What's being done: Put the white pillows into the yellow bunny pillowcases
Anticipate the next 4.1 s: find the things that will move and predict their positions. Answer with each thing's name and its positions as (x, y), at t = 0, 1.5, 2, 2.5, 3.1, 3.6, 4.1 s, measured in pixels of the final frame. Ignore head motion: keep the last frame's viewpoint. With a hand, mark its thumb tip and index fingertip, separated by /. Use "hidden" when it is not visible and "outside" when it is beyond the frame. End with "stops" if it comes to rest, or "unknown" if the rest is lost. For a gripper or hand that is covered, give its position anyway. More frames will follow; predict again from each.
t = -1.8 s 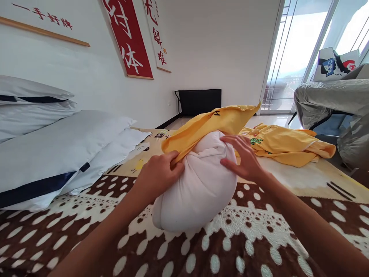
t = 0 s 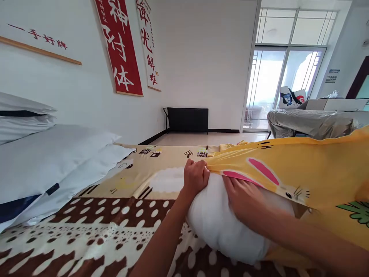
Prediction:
white pillow: hidden (253, 203) (260, 201) (246, 190) (247, 188) (253, 205) (206, 173)
yellow bunny pillowcase: (294, 173) (299, 171) (286, 190) (273, 206) (255, 205) (244, 189) (236, 139)
left hand: (207, 169)/(208, 171) (215, 154)/(207, 163) (207, 168)/(203, 175) (221, 155)/(221, 158) (214, 185)/(213, 191) (219, 195)/(221, 201) (176, 145)/(175, 153)

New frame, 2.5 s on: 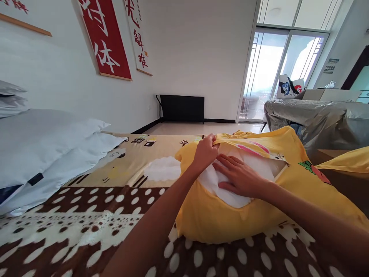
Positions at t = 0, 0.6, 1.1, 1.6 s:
white pillow: (242, 178) (243, 176) (248, 192) (202, 162)
yellow bunny pillowcase: (268, 192) (250, 192) (239, 177) (234, 127)
left hand: (217, 144)/(217, 147) (210, 174)/(209, 180) (215, 183)/(216, 189) (169, 131)/(168, 140)
right hand: (219, 186)/(214, 166) (224, 181)/(218, 177) (289, 154)/(284, 151) (275, 164)/(266, 154)

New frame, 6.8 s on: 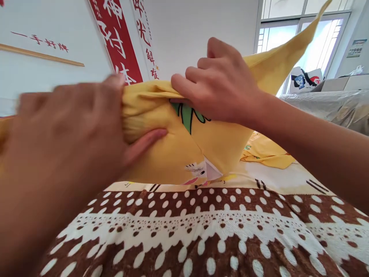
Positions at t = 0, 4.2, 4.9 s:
white pillow: (212, 172) (244, 204) (244, 193)
yellow bunny pillowcase: (179, 138) (205, 174) (186, 165)
left hand: (154, 132)/(125, 108) (113, 148)/(110, 156) unknown
right hand: (180, 79)/(182, 87) (329, 130)/(325, 129) (319, 103)/(319, 106)

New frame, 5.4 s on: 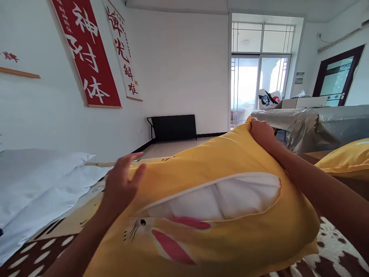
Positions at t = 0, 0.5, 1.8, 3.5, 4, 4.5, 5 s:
white pillow: (213, 200) (205, 200) (200, 183) hidden hidden hidden hidden
yellow bunny pillowcase: (205, 212) (198, 209) (195, 210) (192, 236) (192, 245) (190, 216) (203, 209)
left hand: (143, 168)/(143, 160) (267, 214)/(261, 186) (248, 189)/(243, 173) (147, 189)/(137, 202) (137, 219)/(130, 230) (147, 173)/(139, 176) (172, 199)/(162, 209)
right hand: (253, 127)/(252, 125) (254, 131)/(253, 129) (245, 165)/(239, 159) (244, 171)/(240, 171) (243, 195)/(252, 199) (242, 164)/(256, 167) (234, 181)/(242, 193)

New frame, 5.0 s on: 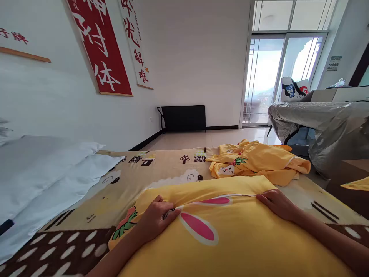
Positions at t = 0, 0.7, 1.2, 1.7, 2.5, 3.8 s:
white pillow: hidden hidden hidden hidden (212, 204) (220, 205)
yellow bunny pillowcase: (216, 227) (211, 210) (209, 211) (206, 221) (197, 198) (209, 203)
left hand: (180, 210)/(168, 221) (175, 190)/(160, 202) (171, 188)/(160, 202) unknown
right hand: (256, 194)/(265, 209) (247, 188)/(259, 199) (252, 188)/(261, 202) (251, 203)/(261, 206) (263, 181)/(253, 176) (274, 186)/(262, 179)

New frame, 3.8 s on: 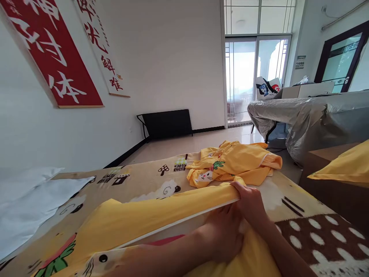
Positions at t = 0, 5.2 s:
white pillow: (182, 229) (145, 254)
yellow bunny pillowcase: (167, 231) (168, 241)
left hand: (247, 237)/(247, 214) (230, 207)/(236, 206)

